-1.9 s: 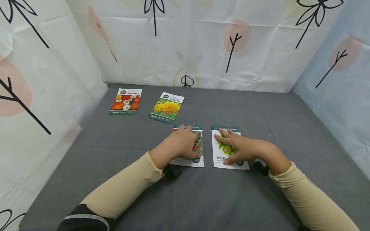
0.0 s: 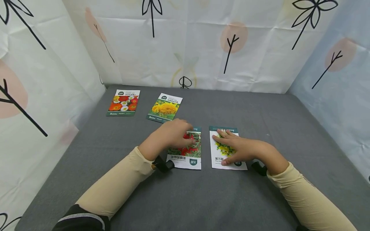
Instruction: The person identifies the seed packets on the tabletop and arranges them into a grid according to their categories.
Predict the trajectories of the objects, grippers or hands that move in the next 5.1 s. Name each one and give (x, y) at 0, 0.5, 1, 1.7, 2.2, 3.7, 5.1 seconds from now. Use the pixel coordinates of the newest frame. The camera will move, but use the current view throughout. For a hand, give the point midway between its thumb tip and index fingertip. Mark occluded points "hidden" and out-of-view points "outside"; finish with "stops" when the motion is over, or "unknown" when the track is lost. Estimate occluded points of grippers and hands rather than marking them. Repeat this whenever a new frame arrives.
left hand: (193, 136) (186, 128) (182, 122) (177, 127) stops

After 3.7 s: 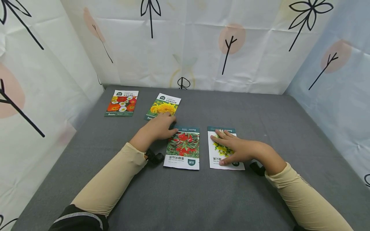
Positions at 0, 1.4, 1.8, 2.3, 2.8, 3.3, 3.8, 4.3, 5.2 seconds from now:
left hand: (176, 128) (176, 128) (176, 128) (175, 124) (172, 120) (167, 116) (168, 112) (169, 112) (173, 112)

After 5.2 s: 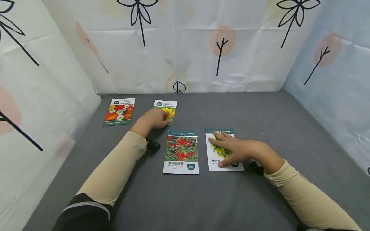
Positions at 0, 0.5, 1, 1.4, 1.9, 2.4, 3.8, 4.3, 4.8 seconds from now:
yellow marigold seed packet: (163, 113) (166, 113) (172, 113) (175, 113) (178, 113) (182, 112) (190, 112) (193, 112) (193, 112)
left hand: (169, 117) (172, 118) (178, 118) (181, 118) (185, 118) (188, 118) (198, 118) stops

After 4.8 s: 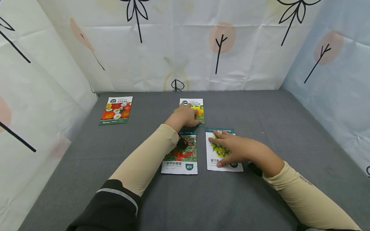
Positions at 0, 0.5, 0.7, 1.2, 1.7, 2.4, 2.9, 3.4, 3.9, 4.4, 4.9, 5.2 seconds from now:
yellow marigold seed packet: (192, 111) (193, 111) (194, 111) (197, 111) (200, 111) (201, 112) stops
left hand: (199, 116) (200, 117) (201, 116) (204, 115) (207, 116) (209, 118) stops

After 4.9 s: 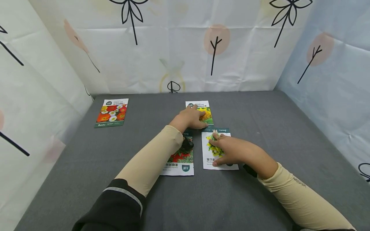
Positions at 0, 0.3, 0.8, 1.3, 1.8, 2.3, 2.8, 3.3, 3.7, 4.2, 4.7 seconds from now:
yellow marigold seed packet: (199, 113) (199, 113) (200, 112) (202, 113) (203, 112) (205, 112) (208, 113) (210, 114) stops

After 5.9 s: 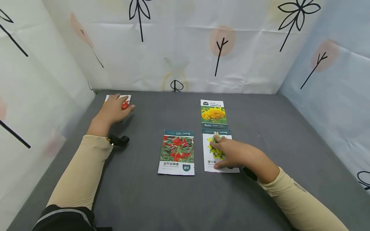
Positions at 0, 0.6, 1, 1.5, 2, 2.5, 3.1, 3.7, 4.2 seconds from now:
left hand: (129, 102) (124, 107) (123, 109) (123, 110) (125, 111) stops

